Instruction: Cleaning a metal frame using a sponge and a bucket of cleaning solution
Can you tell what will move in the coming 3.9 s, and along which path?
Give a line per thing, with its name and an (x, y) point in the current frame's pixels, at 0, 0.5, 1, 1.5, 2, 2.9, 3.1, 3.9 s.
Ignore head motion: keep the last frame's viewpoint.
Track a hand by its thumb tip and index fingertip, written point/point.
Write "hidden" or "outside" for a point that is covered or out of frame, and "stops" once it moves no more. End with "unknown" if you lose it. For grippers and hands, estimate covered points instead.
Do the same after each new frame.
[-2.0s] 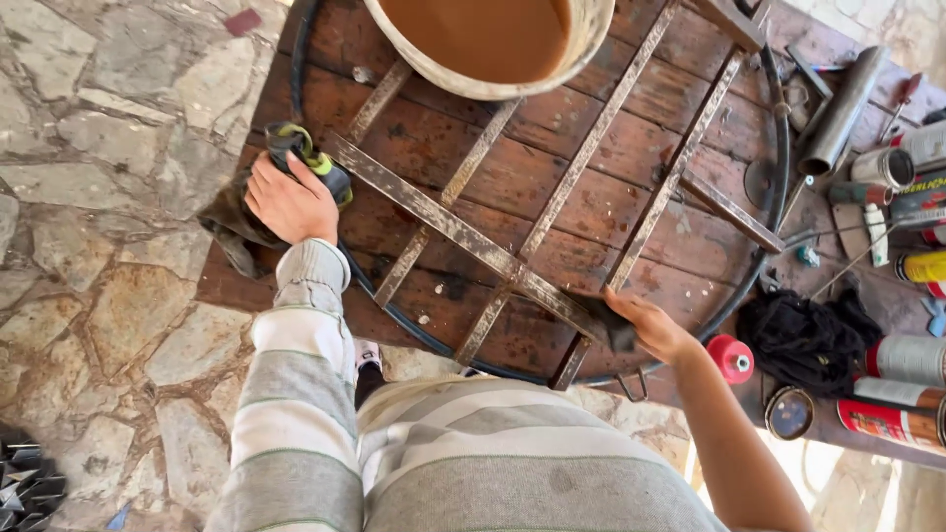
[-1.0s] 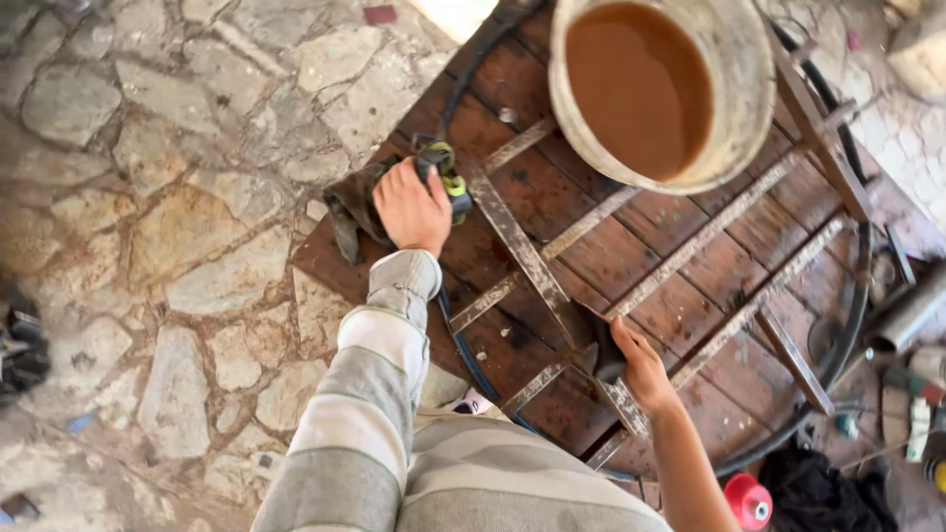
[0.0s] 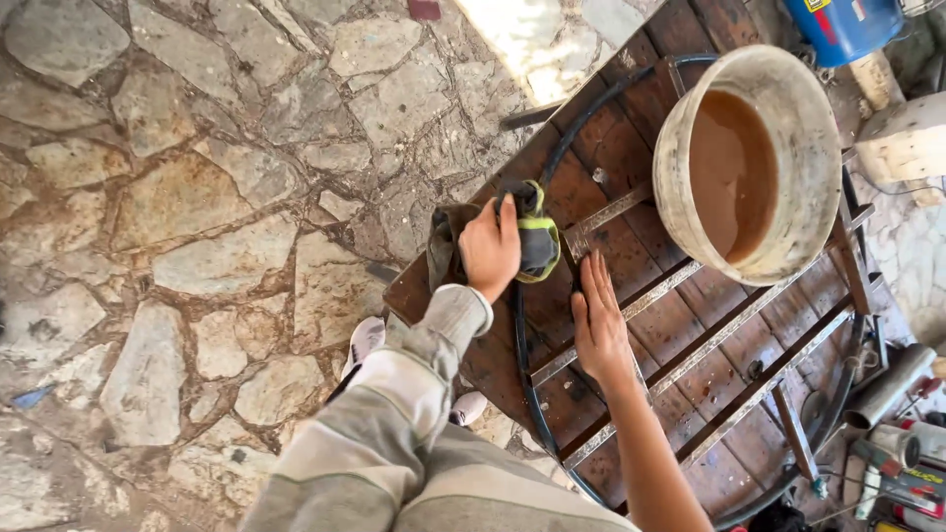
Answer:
dark rag with neon green trim: (510, 236) (510, 230) (507, 229) (506, 230) (513, 234) (512, 236) (493, 235) (392, 149)
left hand: (511, 199)/(512, 218) (486, 192)/(495, 203) (488, 190)/(499, 206) (486, 192)/(494, 215) (493, 200)/(496, 212) (487, 202)/(493, 226) (481, 179)/(486, 202) (394, 91)/(408, 125)
right hand: (573, 298)/(581, 259) (542, 260)/(569, 222) (560, 275)/(591, 238) (540, 277)/(569, 234) (546, 265)/(574, 225) (544, 265)/(574, 227) (563, 278)/(596, 242) (530, 236)/(575, 226)

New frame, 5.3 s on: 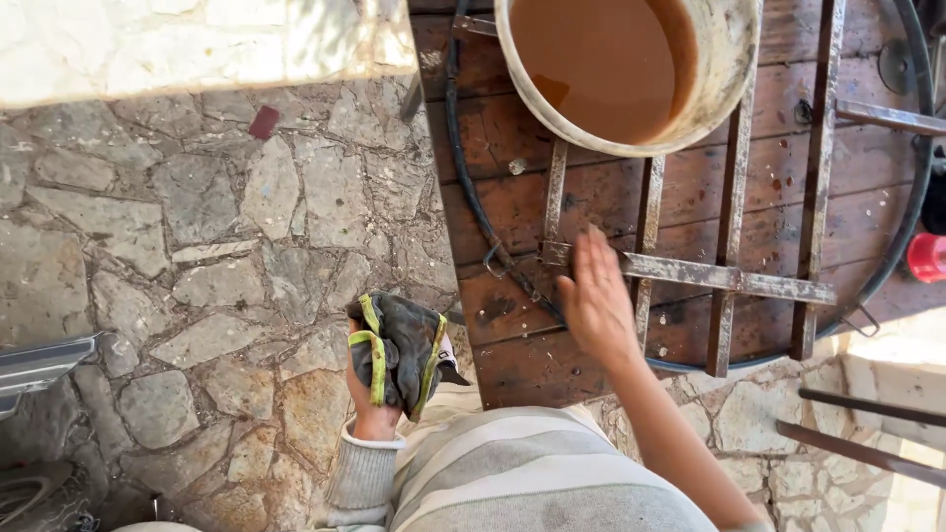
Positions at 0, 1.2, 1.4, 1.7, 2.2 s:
dark sandpaper sheet: hidden (856, 313) (870, 306) (915, 312) outside
dark rag with neon green trim: (399, 352) (540, 233) (574, 241) (634, 244) (769, 259)
left hand: (348, 332)/(374, 311) (607, 239)/(581, 230) (659, 240)/(625, 247) (727, 258)/(693, 261) (871, 299)/(828, 285)
right hand: (556, 280)/(579, 237) (886, 323)/(869, 280) (906, 316)/(886, 275) outside/(930, 279) outside

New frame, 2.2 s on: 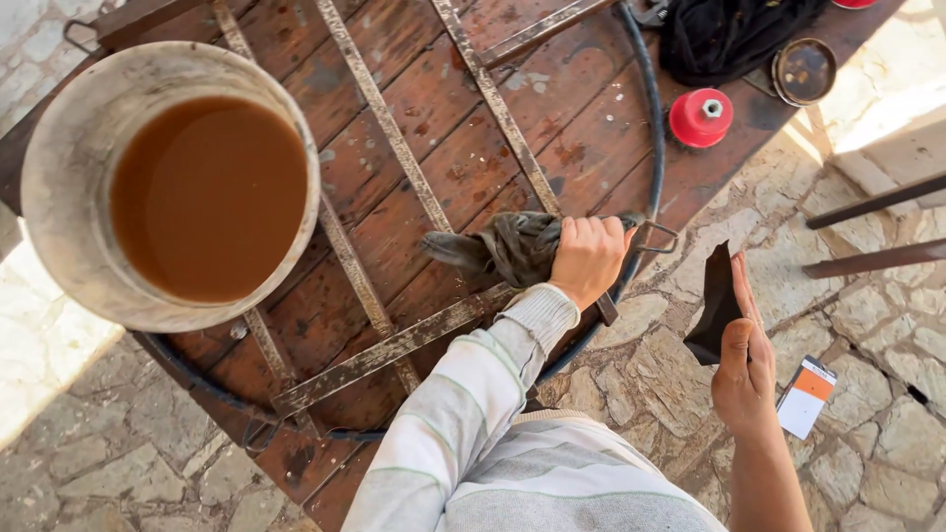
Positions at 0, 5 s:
dark sandpaper sheet: (715, 306) (580, 259)
right hand: (743, 308)/(733, 264) (558, 258)/(608, 258)

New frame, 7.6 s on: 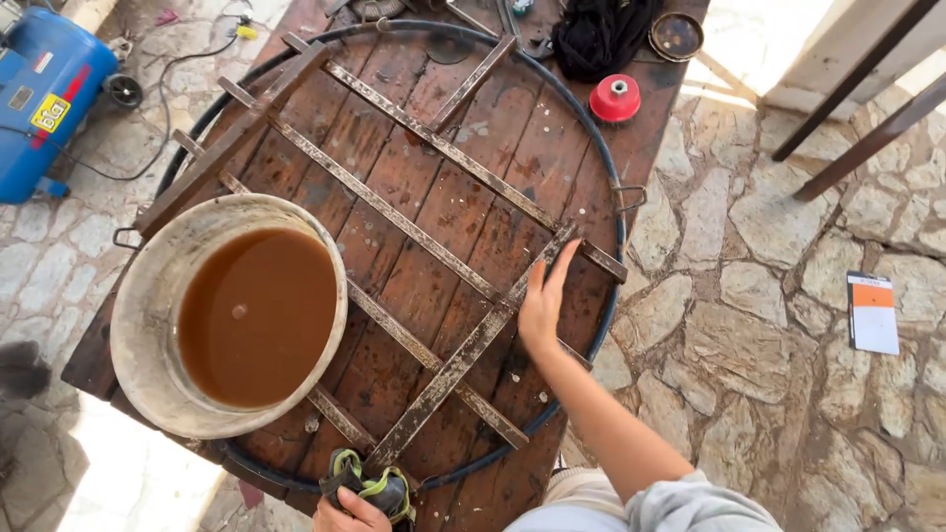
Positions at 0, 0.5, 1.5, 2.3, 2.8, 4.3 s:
dark sandpaper sheet: (548, 266) (570, 238) (535, 285) (543, 279) (548, 275) (555, 250)
right hand: (546, 254)/(582, 235) (557, 241)/(591, 230) (533, 274)/(567, 259) (552, 260)/(557, 271) (535, 267)/(561, 272) (543, 251)/(578, 233)

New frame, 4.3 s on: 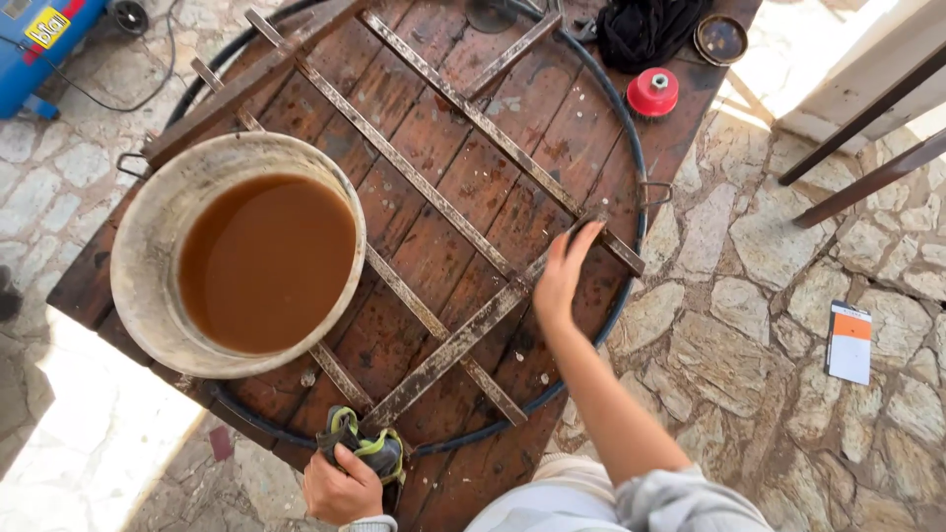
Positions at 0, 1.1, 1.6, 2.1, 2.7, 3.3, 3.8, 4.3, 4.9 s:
dark sandpaper sheet: (578, 232) (588, 228) (569, 251) (549, 257) (544, 265) (610, 206) (546, 265) (553, 267) (510, 294)
dark rag with neon green trim: (364, 448) hidden (373, 437) (371, 431) (365, 437) (360, 439) (362, 438) (362, 443) (306, 441)
right hand: (568, 230)/(601, 219) (566, 237)/(600, 226) (553, 253)/(587, 248) (535, 253)/(567, 248) (536, 265)/(566, 248) (592, 209)/(621, 200) (552, 250)/(577, 246) (543, 264)/(572, 256) (495, 306)/(536, 296)

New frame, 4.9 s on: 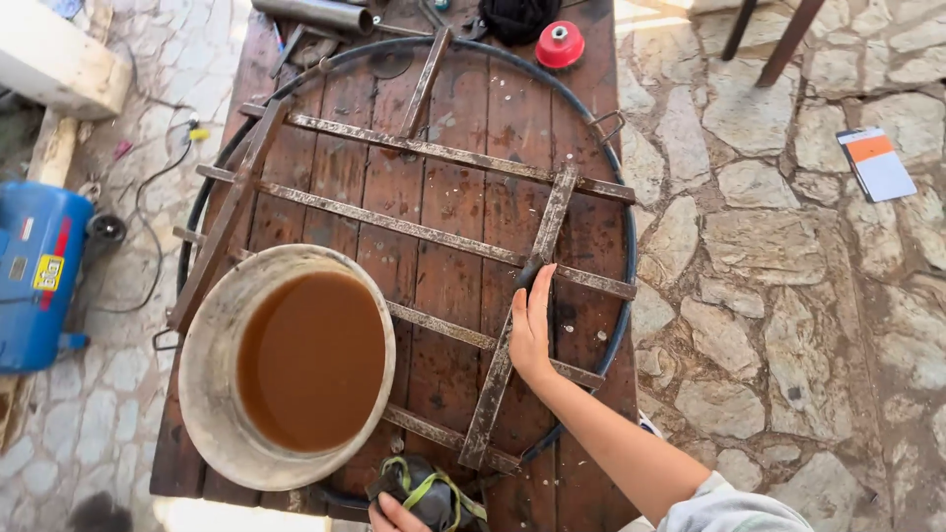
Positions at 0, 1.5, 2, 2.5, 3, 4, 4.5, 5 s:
dark sandpaper sheet: (529, 275) (528, 288) (526, 295) (531, 275) (563, 311) (326, 377) (205, 349) (530, 285)
dark rag with neon green trim: (426, 495) (438, 457) (442, 461) (438, 465) (457, 459) (454, 459) (453, 451) (461, 464)
left hand: (396, 498)/(384, 494) (409, 433)/(411, 442) (410, 432)/(410, 443) (409, 436)/(410, 450) (426, 429)/(426, 440) (426, 432)/(429, 436) (430, 427)/(431, 428) (433, 432)/(436, 445)
right hand: (521, 291)/(553, 265) (521, 300)/(540, 279) (518, 297)/(542, 282) (527, 276)/(546, 262) (597, 303)/(569, 290) (320, 392)/(329, 367) (218, 367)/(191, 326) (521, 291)/(544, 253)

